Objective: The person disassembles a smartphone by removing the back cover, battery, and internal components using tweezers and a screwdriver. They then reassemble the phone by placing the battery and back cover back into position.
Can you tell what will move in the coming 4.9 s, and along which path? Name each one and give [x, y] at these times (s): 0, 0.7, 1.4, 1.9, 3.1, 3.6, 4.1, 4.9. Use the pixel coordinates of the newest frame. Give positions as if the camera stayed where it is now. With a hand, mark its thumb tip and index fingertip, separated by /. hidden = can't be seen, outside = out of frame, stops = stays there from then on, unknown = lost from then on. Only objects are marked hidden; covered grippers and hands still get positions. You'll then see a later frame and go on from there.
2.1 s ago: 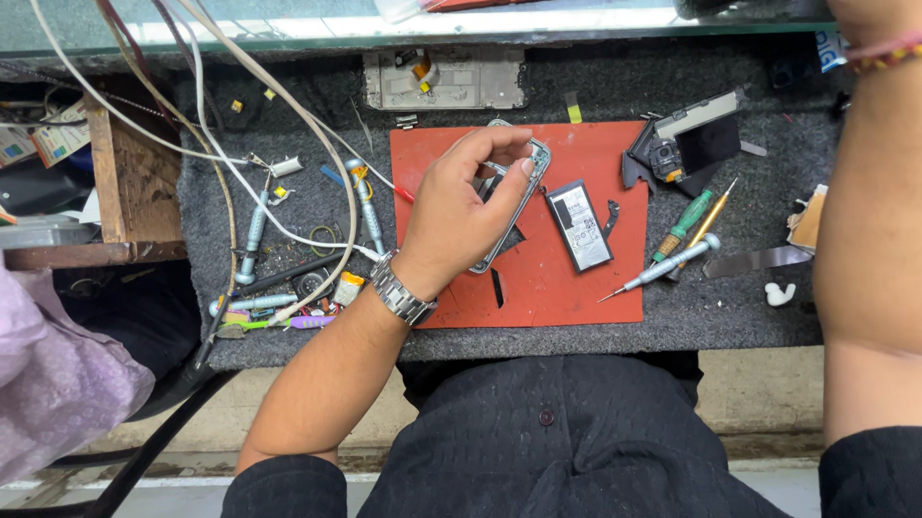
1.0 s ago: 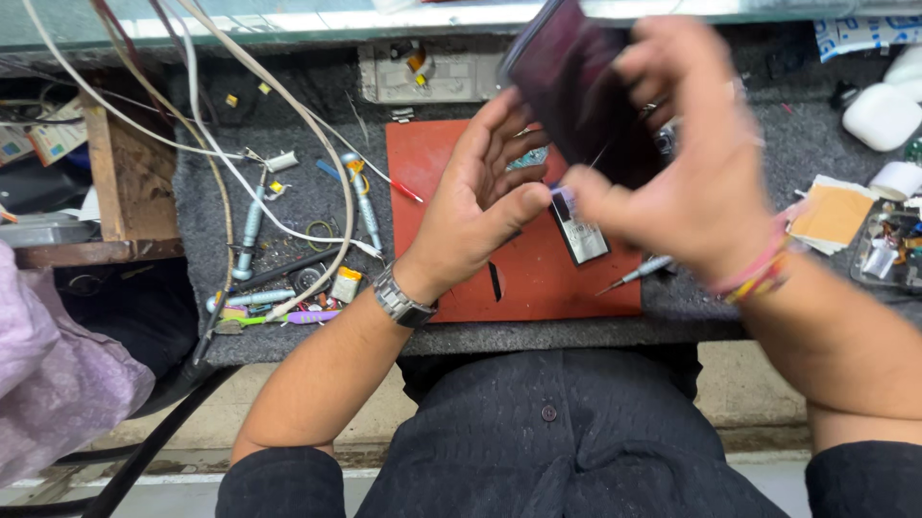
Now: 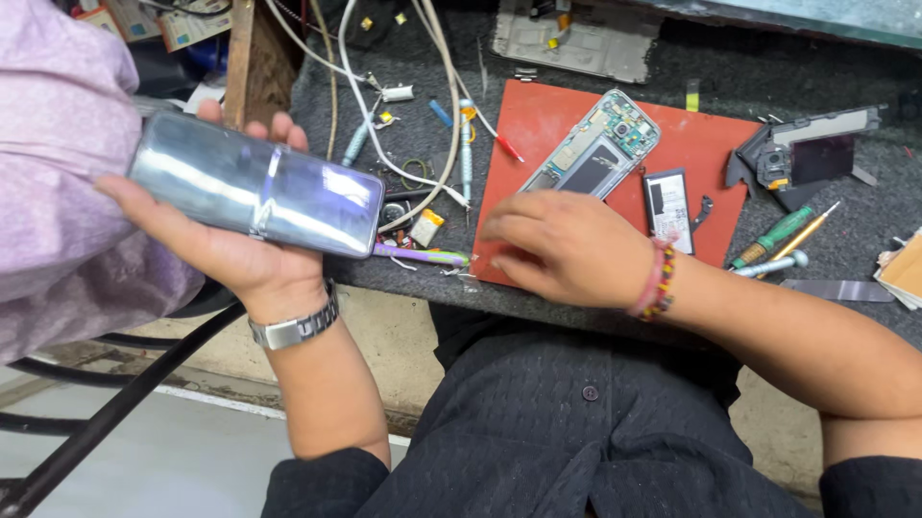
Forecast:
black foldable smartphone: [259, 187] [288, 218] [211, 274] [199, 247] [201, 157] [423, 42] [436, 4] outside
beige charging cable with dark end: [333, 122] [333, 122] [350, 98] [320, 206] [370, 217] [424, 226] [427, 144] [407, 108]
left hand: [84, 186]/[209, 110] [155, 232]/[251, 153] [75, 339]/[141, 227] [82, 325]/[120, 212] outside/[156, 74] outside [253, 12]/outside [403, 33]/outside
right hand: [503, 264]/[490, 240] [430, 172]/[418, 158] [332, 214]/[311, 209] [353, 204]/[354, 199] [384, 218]/[376, 227] [474, 141]/[436, 99] [470, 26]/[440, 10] outside/[437, 14]

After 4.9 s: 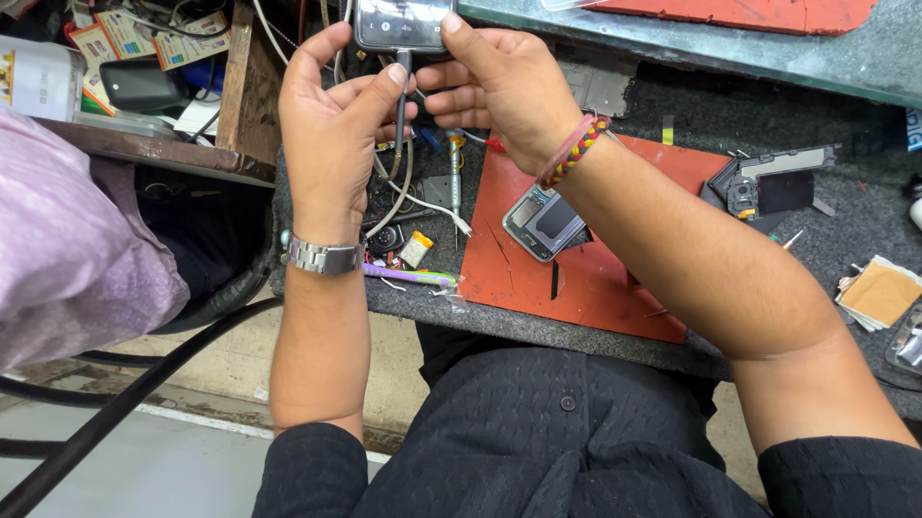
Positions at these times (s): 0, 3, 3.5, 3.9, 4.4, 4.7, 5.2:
left hand: [395, 66]/[350, 30] outside outside outside [304, 4]/outside [357, 62]/[356, 10] [387, 58]/outside

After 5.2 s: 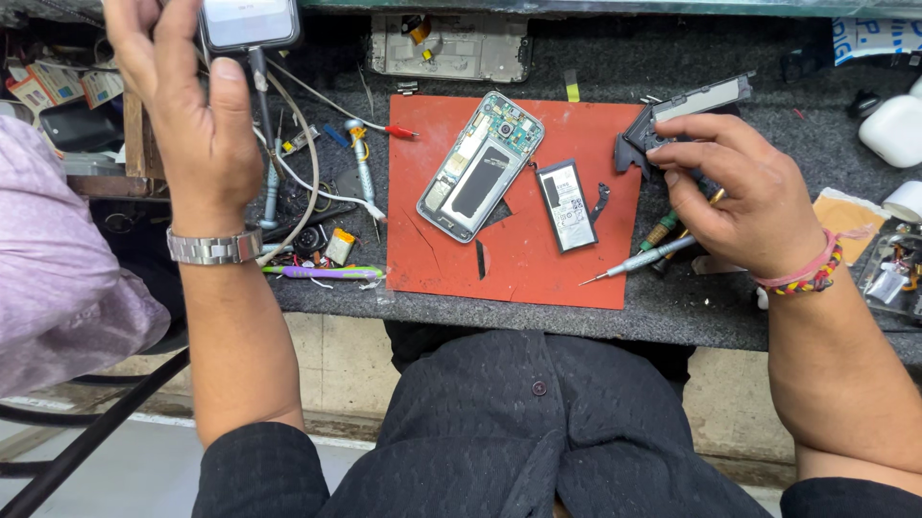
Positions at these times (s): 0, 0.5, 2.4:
left hand: [240, 57]/outside [240, 70]/[226, 9] [164, 30]/outside

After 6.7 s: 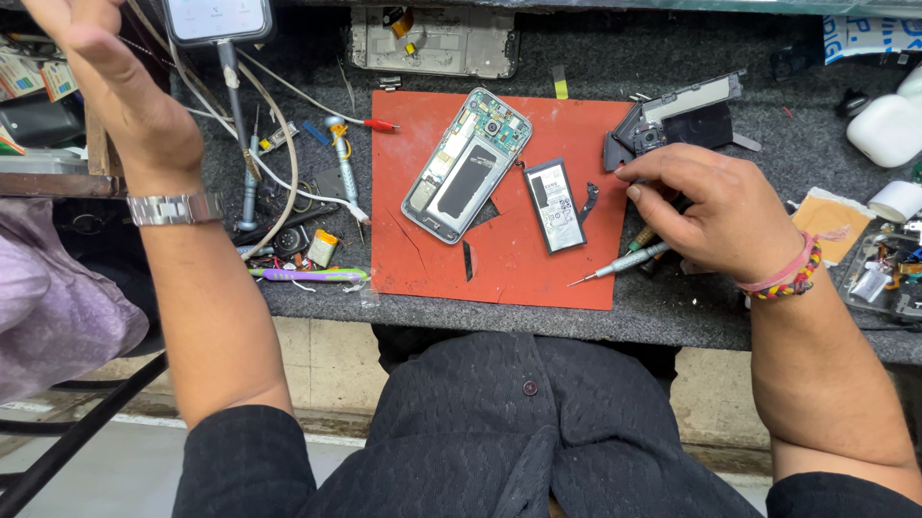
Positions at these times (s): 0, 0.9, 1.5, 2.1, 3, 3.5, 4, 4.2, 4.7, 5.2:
black phone battery with label: [555, 206] [555, 206] [555, 206] [555, 206] [555, 206] [555, 206] [555, 206] [555, 206] [554, 206] [574, 202]
left hand: [69, 42]/outside [116, 54]/outside [119, 66]/outside [260, 191]/[268, 113] [190, 53]/outside [470, 199]/[440, 131] [488, 209]/[454, 120] [488, 207]/[451, 105] [512, 148]/[506, 92] [542, 205]/[553, 183]
right hand: [636, 191]/[624, 174] [635, 194]/[624, 175] [633, 196]/[623, 175] [613, 207]/[601, 189] [613, 206]/[603, 190] [612, 206]/[601, 190] [603, 210]/[592, 190] [574, 215]/[580, 183] [542, 219]/[553, 188] [560, 225]/[567, 190]

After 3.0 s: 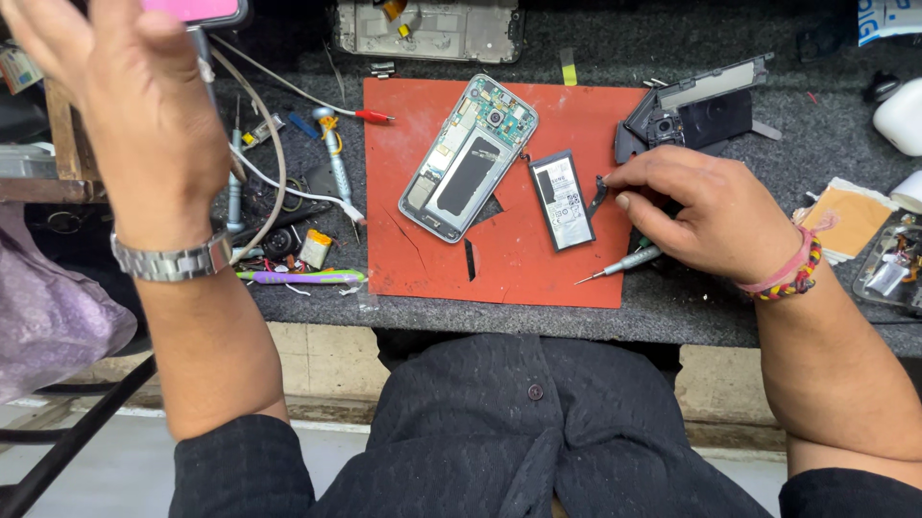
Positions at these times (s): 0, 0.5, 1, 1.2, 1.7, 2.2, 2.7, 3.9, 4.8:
black phone battery with label: [562, 200] [562, 200] [562, 200] [562, 200] [562, 200] [586, 201] [583, 272] hidden hidden
left hand: [160, 46]/outside [475, 198]/[442, 125] [492, 205]/[456, 111] [492, 202]/[452, 95] [520, 142]/[512, 80] [553, 205]/[565, 182] [549, 252]/[574, 223] [567, 382]/[598, 366] [535, 415]/[581, 415]
right hand: [625, 201]/[614, 184] [624, 201]/[613, 184] [615, 205]/[603, 185] [583, 212]/[590, 176] [549, 215]/[560, 181] [571, 225]/[578, 188] [610, 276]/[587, 246] [626, 367]/[620, 343] [649, 394]/[614, 389]

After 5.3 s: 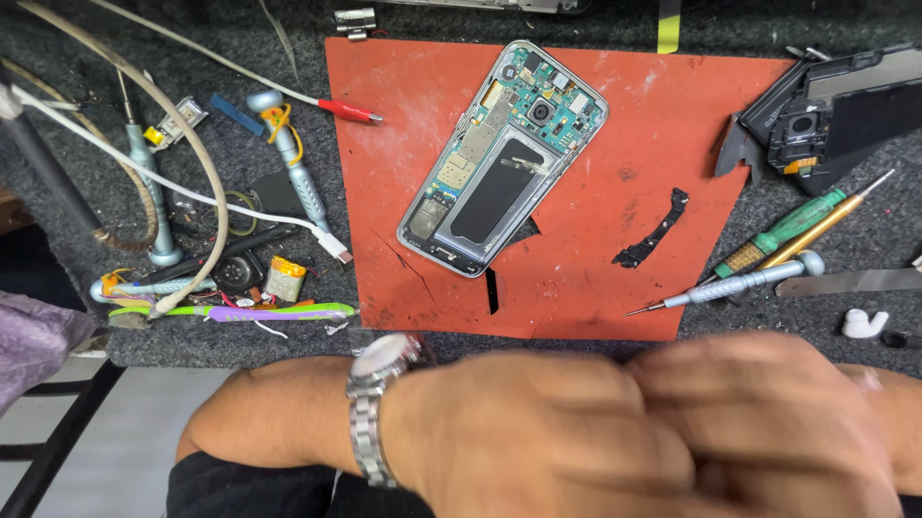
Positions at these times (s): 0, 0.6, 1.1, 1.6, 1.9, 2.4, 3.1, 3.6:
opened smartphone with exposed circuit board: [503, 158] [527, 150] [542, 182] [610, 180] [631, 200] [632, 201] [606, 162] [639, 179]
black phone battery with label: hidden [715, 228] [714, 230] [664, 250] [662, 253] [655, 265] [663, 250] [653, 255]
left hand: [598, 513]/[681, 489] [548, 206]/[479, 71] [559, 161]/[519, 125] [591, 188]/[594, 130] [617, 224]/[627, 165] [624, 218]/[624, 165] [616, 211]/[625, 185] [603, 219]/[556, 33]
right hand: [710, 496]/[717, 464] [753, 261]/[757, 198] [749, 220]/[718, 189] [672, 253]/[670, 191] [666, 260]/[677, 195] [654, 276]/[673, 218] [651, 258]/[681, 207] [655, 266]/[672, 207]

